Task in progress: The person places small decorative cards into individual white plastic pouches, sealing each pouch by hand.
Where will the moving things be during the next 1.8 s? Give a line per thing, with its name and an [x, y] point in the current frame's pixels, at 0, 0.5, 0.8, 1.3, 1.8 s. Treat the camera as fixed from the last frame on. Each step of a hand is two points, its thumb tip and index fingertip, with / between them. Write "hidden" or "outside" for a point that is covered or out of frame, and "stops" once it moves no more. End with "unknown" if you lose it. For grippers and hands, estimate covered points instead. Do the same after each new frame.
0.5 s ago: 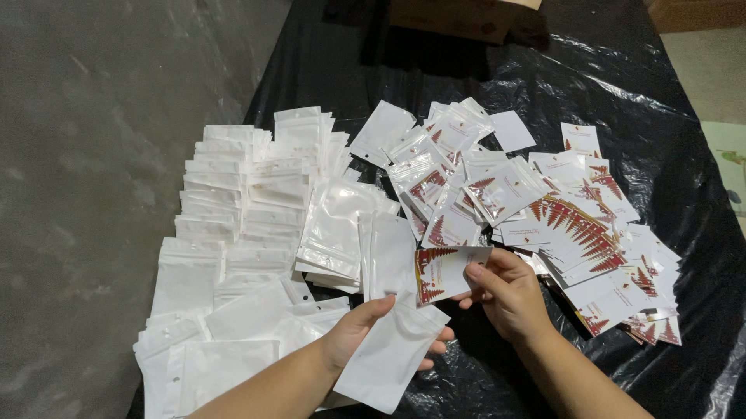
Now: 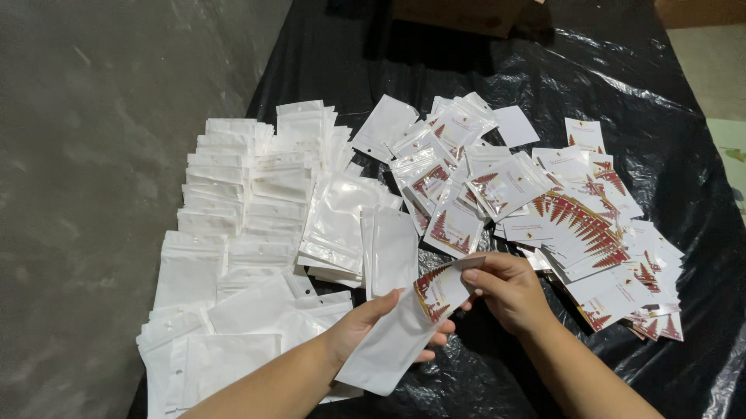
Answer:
white plastic pouch: [389, 340] [392, 343] [392, 347] [393, 349] [387, 362]
white card with red and gold pattern: [449, 287] [449, 296] [449, 299] [451, 308] [444, 318]
left hand: [398, 291]/[446, 310] [405, 308]/[438, 303] [408, 302]/[444, 303] [410, 309]/[437, 308] [413, 312]/[453, 327]
right hand: [466, 277]/[455, 266] [470, 279]/[458, 271] [472, 278]/[462, 271] [474, 285]/[463, 286] [466, 292]/[455, 290]

